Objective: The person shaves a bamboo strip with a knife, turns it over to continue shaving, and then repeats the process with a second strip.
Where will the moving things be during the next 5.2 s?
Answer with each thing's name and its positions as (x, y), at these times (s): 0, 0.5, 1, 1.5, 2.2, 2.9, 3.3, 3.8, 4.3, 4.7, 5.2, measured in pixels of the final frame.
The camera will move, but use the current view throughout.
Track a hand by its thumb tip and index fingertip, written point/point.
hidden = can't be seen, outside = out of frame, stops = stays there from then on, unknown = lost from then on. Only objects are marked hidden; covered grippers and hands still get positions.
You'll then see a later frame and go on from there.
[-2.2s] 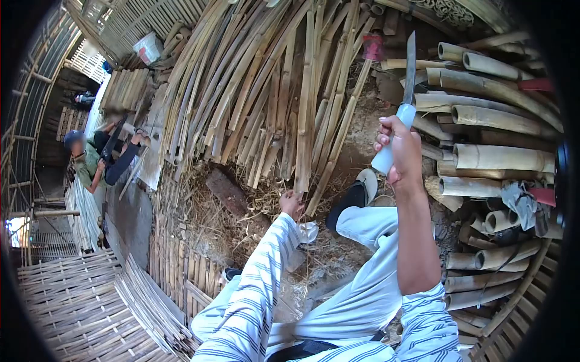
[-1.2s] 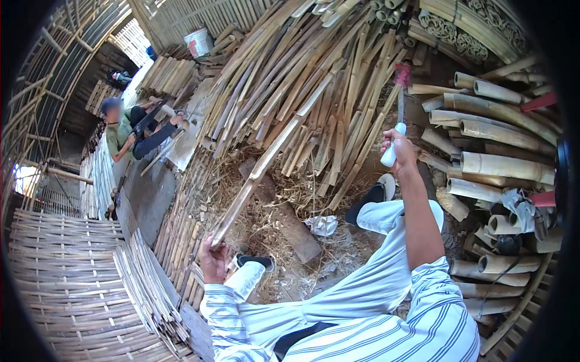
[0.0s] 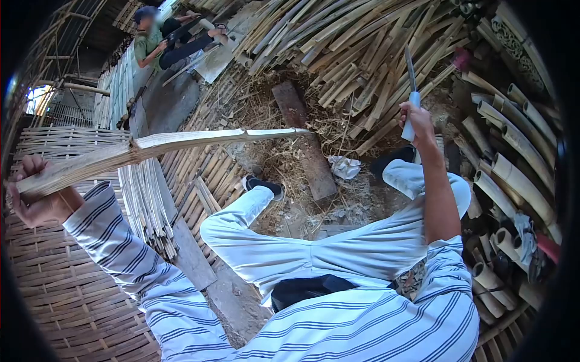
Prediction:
knife with pale blue handle: (414, 91) (401, 91) (313, 135) (287, 152) (299, 153) (263, 156) (262, 158) (267, 160) (286, 158) stops
long split bamboo strip: (177, 140) (178, 131) (180, 157) (184, 152) (190, 152) (200, 158) (198, 158) (201, 157) (200, 155) (198, 155) (191, 153)
left hand: (15, 186)/(24, 183) (31, 149)/(46, 118) (65, 171)/(75, 186) (72, 162)/(75, 180) (71, 165)/(73, 179) (70, 174)/(74, 186) (72, 176)/(75, 188) (73, 177)/(76, 190) (71, 173)/(75, 187) (76, 167)/(79, 183) (73, 159)/(78, 169)
right hand: (403, 104)/(404, 108) (392, 107)/(393, 108) (321, 156)/(328, 159) (298, 165)/(306, 172) (299, 163)/(309, 170) (286, 169)/(295, 173) (282, 170)/(290, 177) (289, 174)/(299, 182) (299, 169)/(305, 176) stops

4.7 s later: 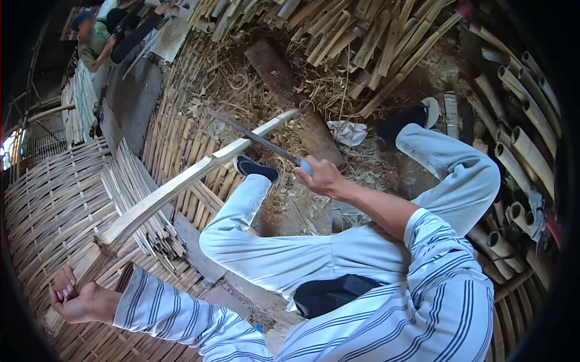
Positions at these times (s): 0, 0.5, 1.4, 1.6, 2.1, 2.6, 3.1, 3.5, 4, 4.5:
knife with pale blue handle: (275, 148) (280, 148) (259, 154) (306, 128) (318, 133) (320, 129) (326, 136) (323, 132) (324, 130) (291, 115)
long split bamboo strip: (172, 187) (162, 190) (166, 180) (167, 184) (170, 179) (164, 182) (153, 197) (155, 192) (153, 205) (147, 205)
left hand: (53, 285)/(66, 301) (45, 278)/(56, 289) unknown
right hand: (304, 164)/(312, 167) (300, 162)/(308, 165) (284, 167)/(287, 172) (310, 139)/(316, 157) (316, 140)/(321, 151) (320, 142)/(327, 156) (331, 152)/(328, 151) (325, 142)/(328, 149) (331, 135)/(331, 146) (309, 128)/(314, 139)

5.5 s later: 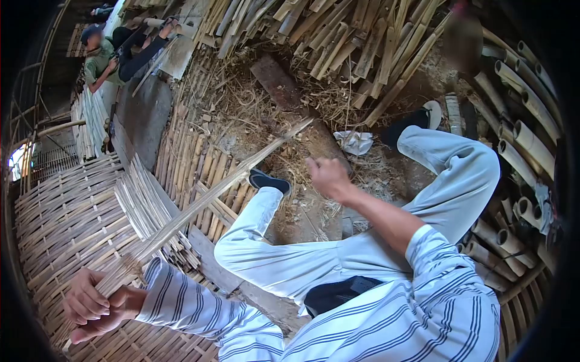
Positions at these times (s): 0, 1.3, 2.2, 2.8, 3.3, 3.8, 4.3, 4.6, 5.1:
knife with pale blue handle: (297, 149) (300, 148) (266, 143) (301, 127) (277, 144) (295, 136) (292, 140) (327, 138) (339, 130)
long split bamboo strip: (193, 209) (196, 198) (195, 196) (202, 205) (210, 198) (209, 194) (199, 200) (183, 208) (145, 252)
left hand: (78, 338)/(87, 322) (66, 313)/(78, 309) (71, 296)/(85, 298) (79, 313)/(92, 314) (80, 313)/(93, 312) (73, 308)/(82, 309) (70, 306)/(80, 307) (65, 306)/(80, 306) (61, 307)/(77, 309)
right hand: (307, 164)/(315, 171) (313, 155)/(320, 168) (281, 154)/(288, 157) (302, 146)/(309, 161) (299, 150)/(305, 157) (311, 148)/(315, 153) (310, 155)/(314, 161) (332, 148)/(339, 157) (337, 154)/(344, 169)

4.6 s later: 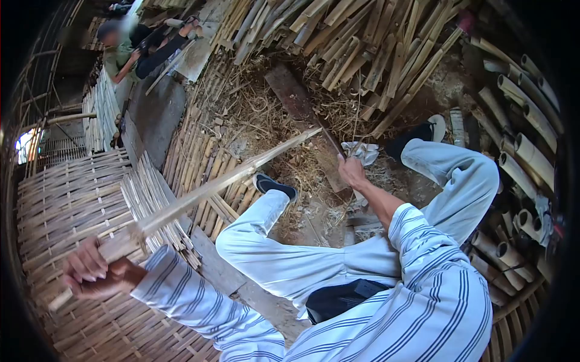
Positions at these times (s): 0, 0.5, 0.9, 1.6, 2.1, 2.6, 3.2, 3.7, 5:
knife with pale blue handle: (335, 147) (347, 135) (358, 133) (316, 81) (395, 72) (413, 75) (389, 83) (426, 101) (324, 209)
long split bamboo strip: (198, 195) (159, 229) (157, 205) (220, 141) (364, 81) (308, 128) (262, 171) (294, 145) (185, 282)
left hand: (66, 277)/(81, 280) (61, 277)/(78, 280) (40, 243)/(52, 234) unknown
right hand: (339, 156)/(346, 166) (344, 156)/(350, 171) (347, 151)/(358, 164) (307, 160)/(328, 138) (346, 80)/(354, 77) (386, 68)/(376, 68) (373, 65)/(360, 68) (440, 66)/(425, 66) (309, 209)/(317, 216)

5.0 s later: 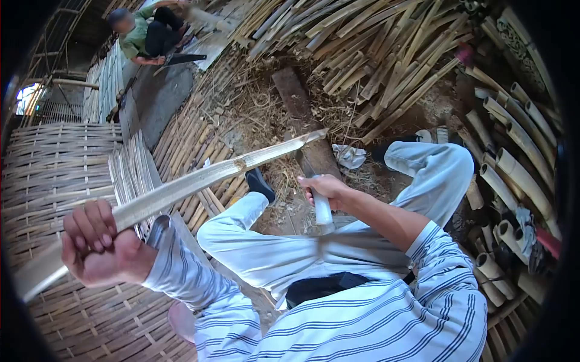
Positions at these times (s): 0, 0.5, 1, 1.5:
knife with pale blue handle: (313, 181) (339, 150) (247, 104) (230, 110)
long split bamboo strip: (177, 190) (173, 125) (181, 79) (129, 109)
left hand: (66, 232)/(84, 250) (114, 112)/(125, 140) (128, 58)/(140, 84) (122, 84)/(132, 106)
right hand: (299, 179)/(305, 187) (331, 155)/(333, 167) (272, 130)/(277, 144) (266, 140)/(274, 148)

